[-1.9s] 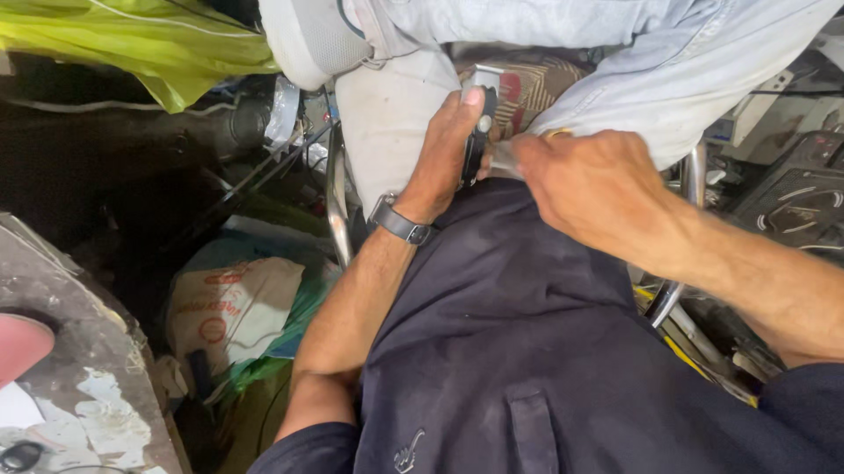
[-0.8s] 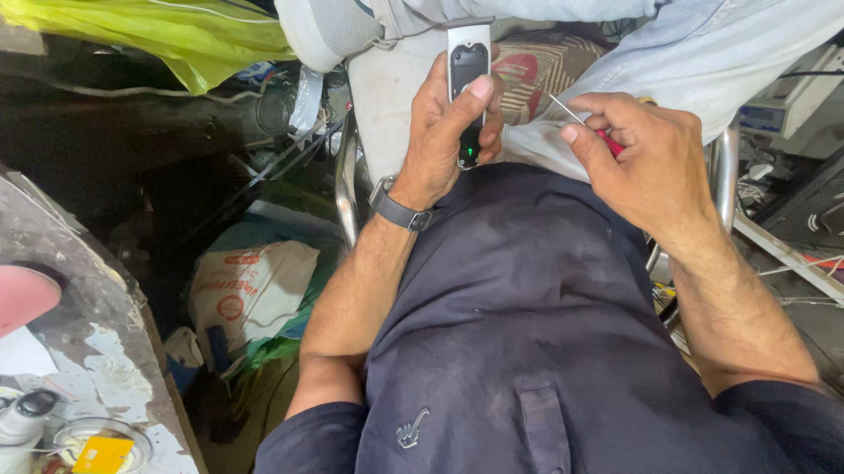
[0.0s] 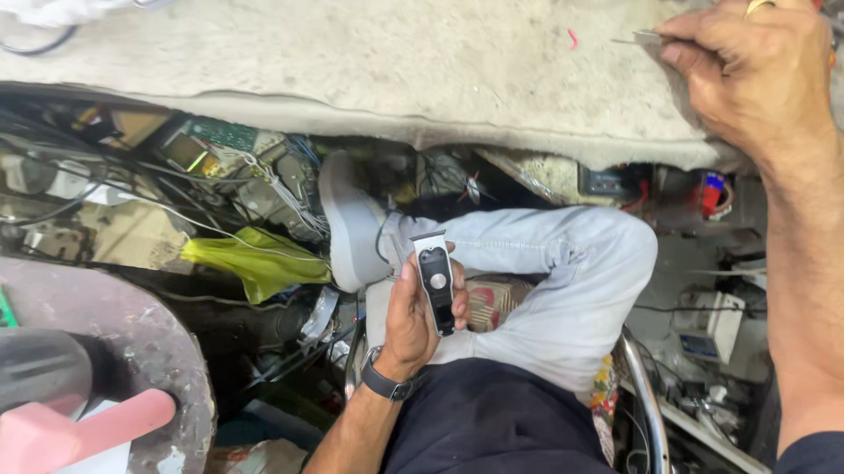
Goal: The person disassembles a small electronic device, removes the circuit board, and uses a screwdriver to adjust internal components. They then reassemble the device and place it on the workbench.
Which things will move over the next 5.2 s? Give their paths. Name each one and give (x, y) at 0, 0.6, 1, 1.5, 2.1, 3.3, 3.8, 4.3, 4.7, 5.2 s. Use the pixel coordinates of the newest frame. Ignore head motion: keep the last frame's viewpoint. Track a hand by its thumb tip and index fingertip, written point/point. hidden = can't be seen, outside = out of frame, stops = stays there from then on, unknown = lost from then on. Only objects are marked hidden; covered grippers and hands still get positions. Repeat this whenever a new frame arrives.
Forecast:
silver and black hair trimmer body: (437, 282) outside outside outside outside outside outside outside outside outside
small pink-handled screwdriver: (666, 39) outside stops
left hand: (404, 265)/(446, 246) outside outside outside outside outside outside outside outside outside
right hand: (675, 66)/(685, 42) outside outside outside outside outside outside outside outside outside

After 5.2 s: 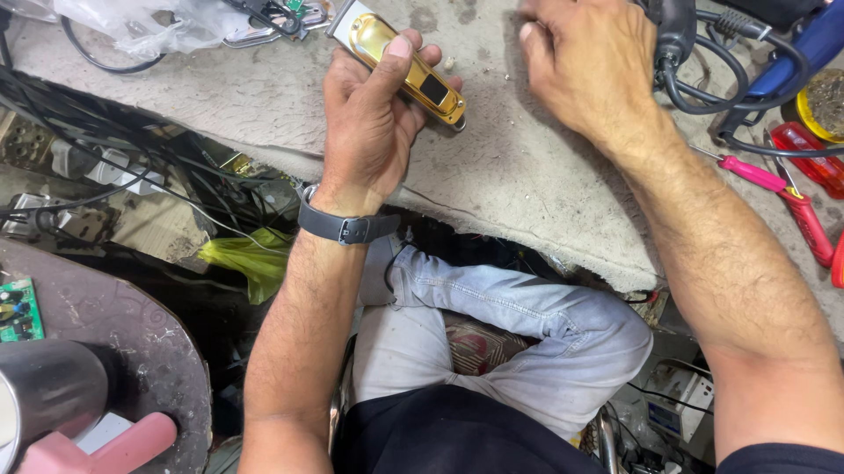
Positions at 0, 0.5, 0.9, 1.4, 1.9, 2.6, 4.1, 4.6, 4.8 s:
silver and black hair trimmer body: (393, 72) (392, 69) (390, 71) (393, 50) (385, 56) (364, 73) (429, 78) stops
gold trimmer cover: (407, 70) (410, 63) (409, 65) (407, 50) (397, 53) (376, 68) (436, 65) stops
small pink-handled screwdriver: (745, 170) (745, 170) (745, 170) (745, 170) (745, 170) (745, 170) (556, 94) (541, 55) (546, 60)
left hand: (398, 45)/(392, 26) (411, 36)/(401, 27) (407, 40)/(397, 21) (430, 49)/(388, 10) (423, 53)/(375, 20) (398, 73)/(349, 23) (443, 43)/(434, 11) stops
right hand: (531, 34)/(530, 22) (465, 97)/(461, 88) (459, 98)/(459, 90) (461, 88)/(465, 83) (461, 112)/(453, 84) (603, 160)/(621, 133) (538, 102)/(589, 77) (512, 62)/(557, 33) (511, 72)/(538, 1)

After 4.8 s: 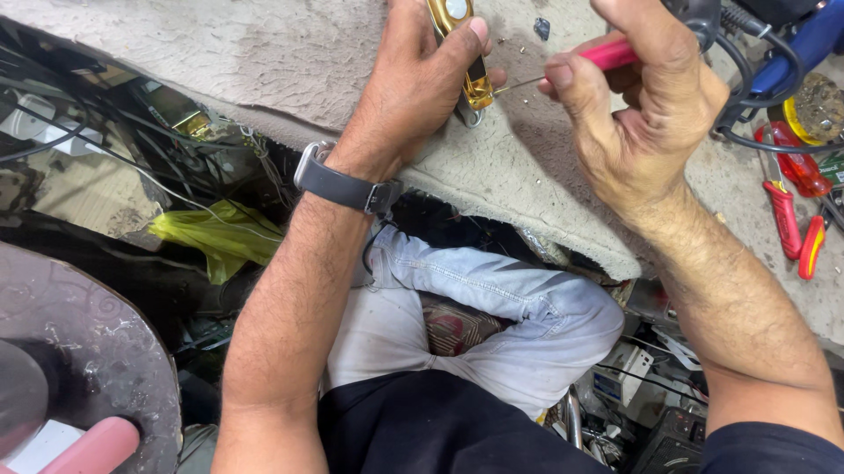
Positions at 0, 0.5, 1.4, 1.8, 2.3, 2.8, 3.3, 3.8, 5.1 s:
silver and black hair trimmer body: (459, 59) (459, 61) (462, 62) (460, 59) (460, 56) (472, 77) (482, 89) (484, 88) (482, 97)
gold trimmer cover: (466, 46) (466, 49) (469, 51) (468, 47) (466, 42) (479, 86) (487, 104) (490, 100) (485, 108)
small pink-handled screwdriver: (593, 58) (579, 60) (577, 66) (572, 62) (568, 65) (745, 39) (669, 26) (650, 27) (622, 14)
left hand: (478, 30)/outside (477, 29)/outside (480, 28)/outside (476, 27)/outside (477, 28)/outside (521, 51)/outside (538, 64)/(516, 25) (537, 67)/(512, 30) (531, 70)/(510, 49)
right hand: (562, 67)/outside (598, 55)/(611, 5) (584, 68)/outside (564, 76)/(597, 19) (560, 71)/(587, 28) (761, 37)/(803, 4) (671, 29)/(709, 2) (645, 27)/(687, 8) outside

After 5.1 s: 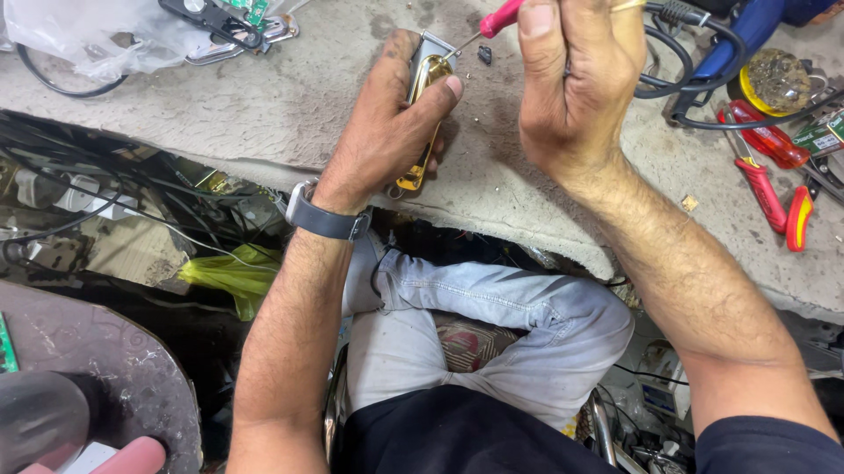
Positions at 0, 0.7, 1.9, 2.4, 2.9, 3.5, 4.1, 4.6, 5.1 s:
silver and black hair trimmer body: (419, 112) (411, 113) (400, 114) (401, 101) (373, 77) (353, 68) (369, 66) (365, 68) (361, 70)
gold trimmer cover: (423, 121) (416, 123) (402, 120) (404, 106) (379, 81) (359, 70) (383, 67) (378, 67) (374, 66)
small pink-handled screwdriver: (498, 21) (497, 21) hidden hidden hidden hidden (428, 36) (487, 48) (465, 67)
left hand: (455, 82)/(436, 68) (449, 81)/(429, 61) (435, 74)/(415, 61) (435, 60)/(418, 42) (340, 13)/(367, 13) (293, 12)/(344, 20) (300, 10)/outside (284, 29)/(374, 0) (280, 31)/outside
right hand: (522, 2)/outside (494, 13)/outside unknown

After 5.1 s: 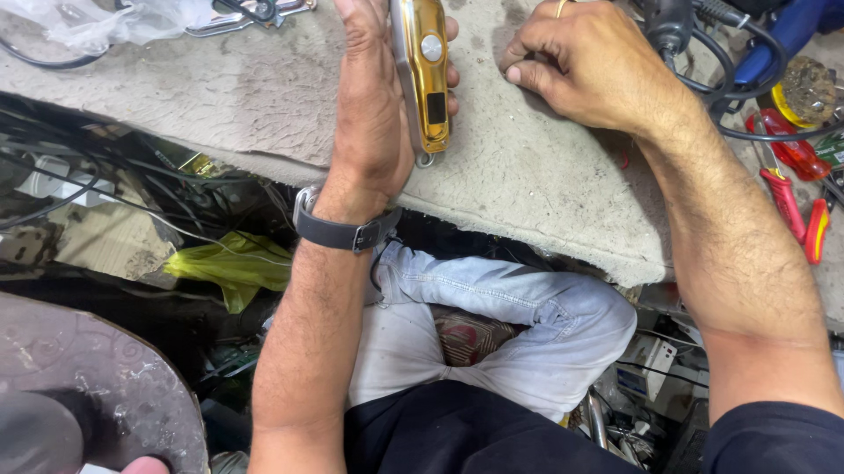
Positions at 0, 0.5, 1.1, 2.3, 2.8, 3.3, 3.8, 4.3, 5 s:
silver and black hair trimmer body: (417, 72) (419, 79) (421, 84) (387, 70) (393, 68) (438, 89) stops
gold trimmer cover: (431, 70) (434, 70) (432, 64) (396, 74) (403, 72) (447, 84) stops
small pink-handled screwdriver: (519, 72) (498, 99) hidden (477, 117) (499, 112) (525, 106) (555, 100) (546, 100) (544, 101)
left hand: (341, 28)/outside (355, 22)/(431, 27) (372, 30)/(419, 19) (402, 41)/outside (402, 38)/outside (435, 32)/(428, 19) (434, 36)/(444, 30) (432, 37)/(425, 15) (432, 42)/(443, 38)
right hand: (517, 78)/(517, 66) (482, 112)/(484, 93) (454, 142)/(459, 120) (453, 135)/(454, 119) unknown

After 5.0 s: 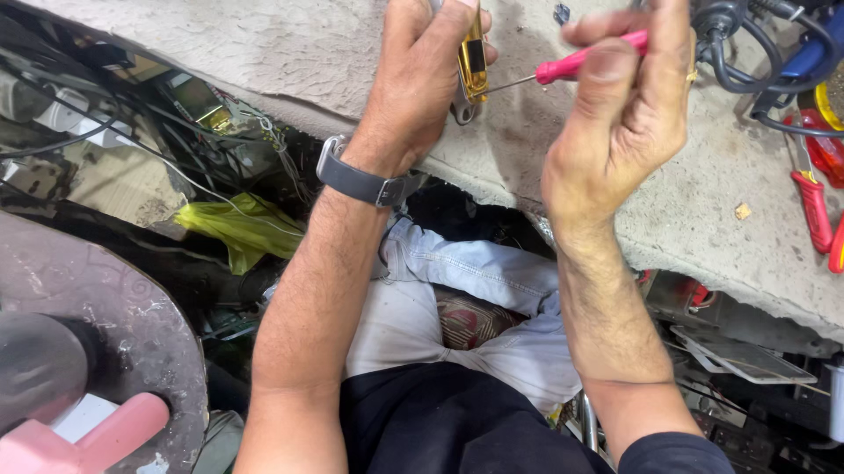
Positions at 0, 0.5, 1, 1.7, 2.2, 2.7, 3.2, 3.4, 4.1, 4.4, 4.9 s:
silver and black hair trimmer body: (466, 55) (466, 54) (466, 51) (464, 39) (482, 30) (474, 21) (483, 57) (494, 57) (526, 78) (532, 86) (536, 87)
gold trimmer cover: (473, 50) (474, 52) (474, 48) (480, 35) (504, 32) (495, 18) (494, 54) (504, 53) (532, 78) (537, 87) (541, 87)
small pink-handled screwdriver: (574, 65) (572, 85) (573, 74) (507, 150) (546, 131) (582, 113) (615, 97) (635, 112) stops
left hand: outside outside outside (521, 27)/(505, 29) (527, 16)/(490, 20) (530, 29)/(486, 24) (519, 10)/(500, 27) outside/(509, 26) (553, 28)/(550, 35) (565, 36)/(557, 49) (571, 41)/(569, 52)
right hand: (554, 60)/outside (571, 69)/outside (564, 81)/outside (550, 195)/(531, 161) (547, 196)/(534, 170) (542, 191)/(525, 155) (607, 106)/(620, 78) (615, 110)/(639, 78) (624, 112)/(636, 92) stops

